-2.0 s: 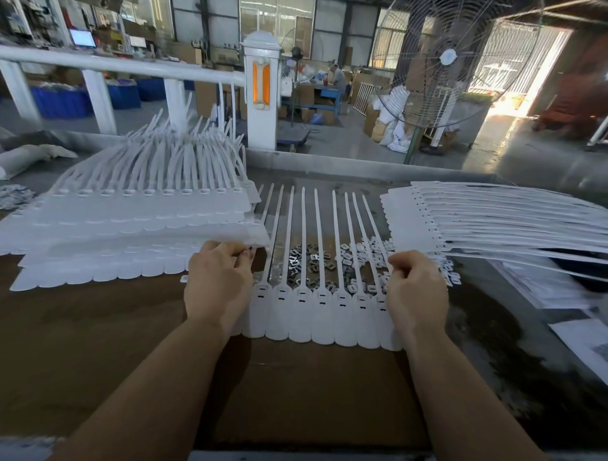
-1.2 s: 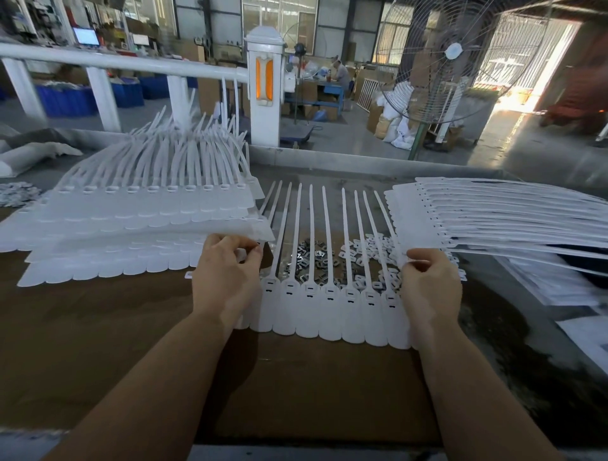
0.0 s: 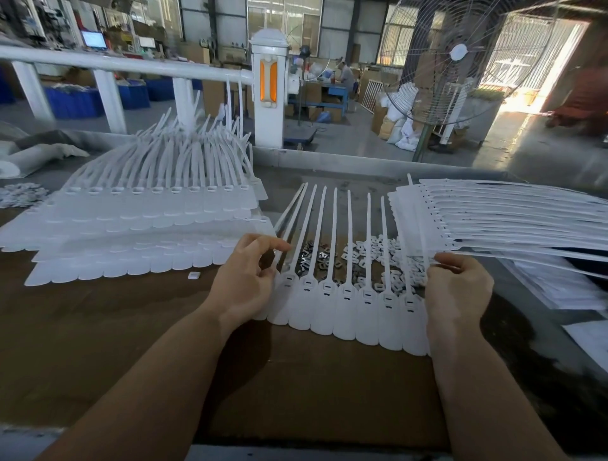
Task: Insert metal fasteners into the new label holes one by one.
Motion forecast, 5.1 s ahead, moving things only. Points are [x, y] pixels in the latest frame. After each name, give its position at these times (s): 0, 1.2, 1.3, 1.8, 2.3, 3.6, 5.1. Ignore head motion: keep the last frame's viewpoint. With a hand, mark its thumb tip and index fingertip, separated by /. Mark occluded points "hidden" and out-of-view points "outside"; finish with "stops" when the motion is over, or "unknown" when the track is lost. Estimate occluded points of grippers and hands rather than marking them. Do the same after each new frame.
white plastic label strip: [339, 295] [345, 293] [347, 293] [348, 292] [346, 294] [348, 293] [321, 278]
left hand: [275, 263]/[293, 248] [263, 265]/[288, 248] [264, 264]/[288, 248] [273, 265]/[278, 228] [279, 266]/[278, 224] [281, 260]/[287, 229] [248, 248]/[252, 214]
right hand: [436, 273]/[434, 251] [434, 276]/[430, 256] [437, 277]/[434, 256] [440, 276]/[442, 256] [438, 277]/[438, 255] [442, 278]/[443, 256] [382, 283]/[386, 252]

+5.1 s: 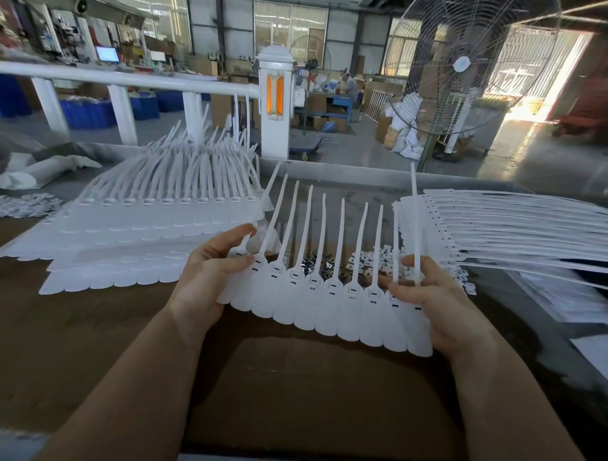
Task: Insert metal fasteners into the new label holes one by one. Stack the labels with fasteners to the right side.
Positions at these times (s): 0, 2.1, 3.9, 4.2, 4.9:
white plastic label strip: [325, 289] hidden [441, 221] stops
left hand: [253, 258]/[258, 225] [260, 251]/[267, 238] [280, 267]/[283, 255] [280, 267]/[285, 255] [245, 242]/[231, 215]

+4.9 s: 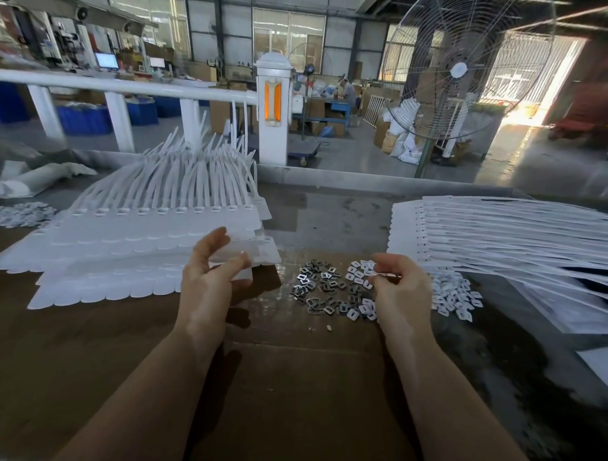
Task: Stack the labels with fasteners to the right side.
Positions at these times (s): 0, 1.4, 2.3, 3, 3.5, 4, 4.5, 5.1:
left hand: [241, 253]/[227, 226] [227, 254]/[198, 227] [220, 256]/[186, 230] [212, 257]/[168, 225] [207, 248]/[182, 217] [212, 240]/[198, 215] [199, 229]/[197, 212] [196, 233]/[189, 215]
right hand: [376, 276]/[370, 254] [373, 278]/[360, 263] stops

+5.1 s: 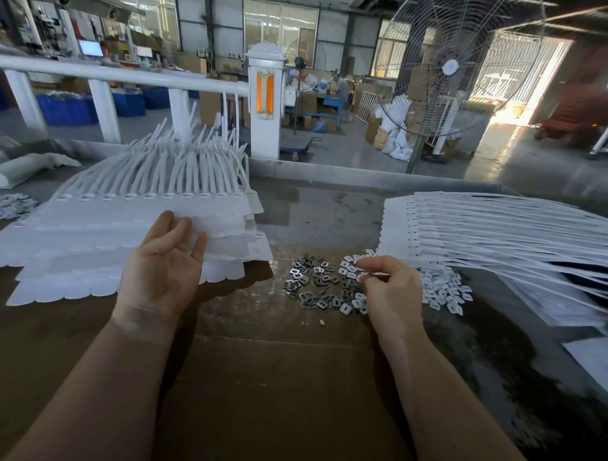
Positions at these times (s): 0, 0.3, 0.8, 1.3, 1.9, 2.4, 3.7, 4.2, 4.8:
white plastic label strip: [146, 202] [156, 200] [157, 200] [163, 211] [220, 225] [255, 229] [336, 250] [343, 245] [359, 234]
left hand: [187, 226]/[180, 208] [200, 226]/[203, 208] [190, 222]/[196, 208] [211, 231]/[209, 209] [246, 237]/[266, 230] [276, 267]/[305, 255] [249, 247]/[251, 229] [256, 254]/[253, 231] [257, 252]/[272, 234]
right hand: [366, 274]/[353, 261] [366, 271]/[352, 259] [368, 271]/[355, 259] [368, 271]/[356, 258] [363, 262]/[361, 252] [379, 241]/[379, 241] [416, 252]/[431, 233] [413, 247]/[420, 243] [364, 253]/[366, 240]

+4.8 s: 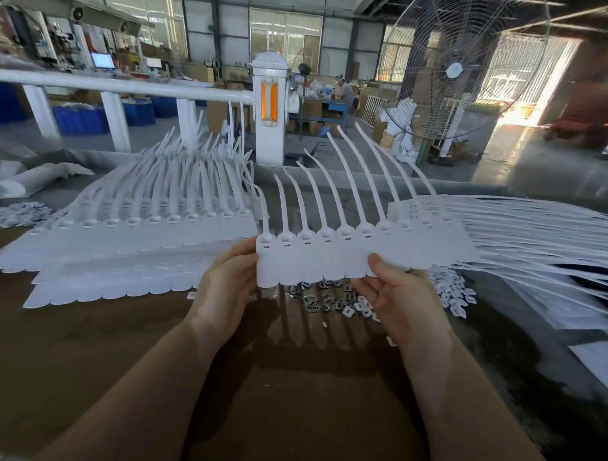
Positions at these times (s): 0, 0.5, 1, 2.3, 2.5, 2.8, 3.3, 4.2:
white plastic label strip: [359, 238] [377, 233] [394, 230] [383, 228] [383, 229] [384, 228] [386, 231] [407, 230]
pile of small metal fasteners: [321, 296] [321, 296] [325, 289] [334, 306] [339, 312] [344, 317] [339, 320] [322, 324]
left hand: [259, 257]/[274, 239] [270, 269]/[291, 253] [307, 263]/[309, 250] [339, 280]/[356, 272] [358, 282]/[365, 267] [364, 293]/[376, 287] [349, 286]/[363, 283] [317, 254]/[326, 235]
right hand: [365, 256]/[367, 244] [383, 252]/[391, 242] [396, 248]/[406, 233] [392, 245]/[394, 239] [393, 246]/[396, 238] [393, 246]/[393, 238] [393, 250]/[397, 241] [408, 250]/[428, 252]

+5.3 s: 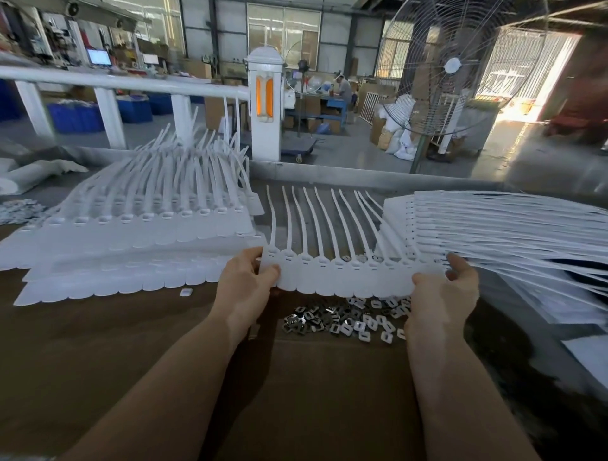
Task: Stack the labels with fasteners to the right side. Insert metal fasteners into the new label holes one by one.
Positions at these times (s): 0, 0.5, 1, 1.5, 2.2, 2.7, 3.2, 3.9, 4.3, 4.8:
small metal fastener: hidden hidden hidden hidden hidden hidden hidden [332, 309] [308, 273] [281, 264]
left hand: [274, 261]/[278, 253] [271, 265]/[257, 240] [277, 270]/[262, 245] [270, 261]/[257, 240] [258, 260]/[248, 243] [284, 275]/[286, 257] [287, 280]/[291, 273] [333, 304]/[340, 302] [307, 275]/[313, 272] [278, 264]/[282, 259]
right hand: [420, 274]/[449, 255] [419, 278]/[419, 250] [351, 278]/[334, 265] [357, 277]/[342, 268] [363, 273]/[349, 268] [366, 271]/[356, 258] [371, 270]/[359, 270] [366, 272]/[356, 268] [337, 278]/[327, 265] [340, 277]/[332, 276]

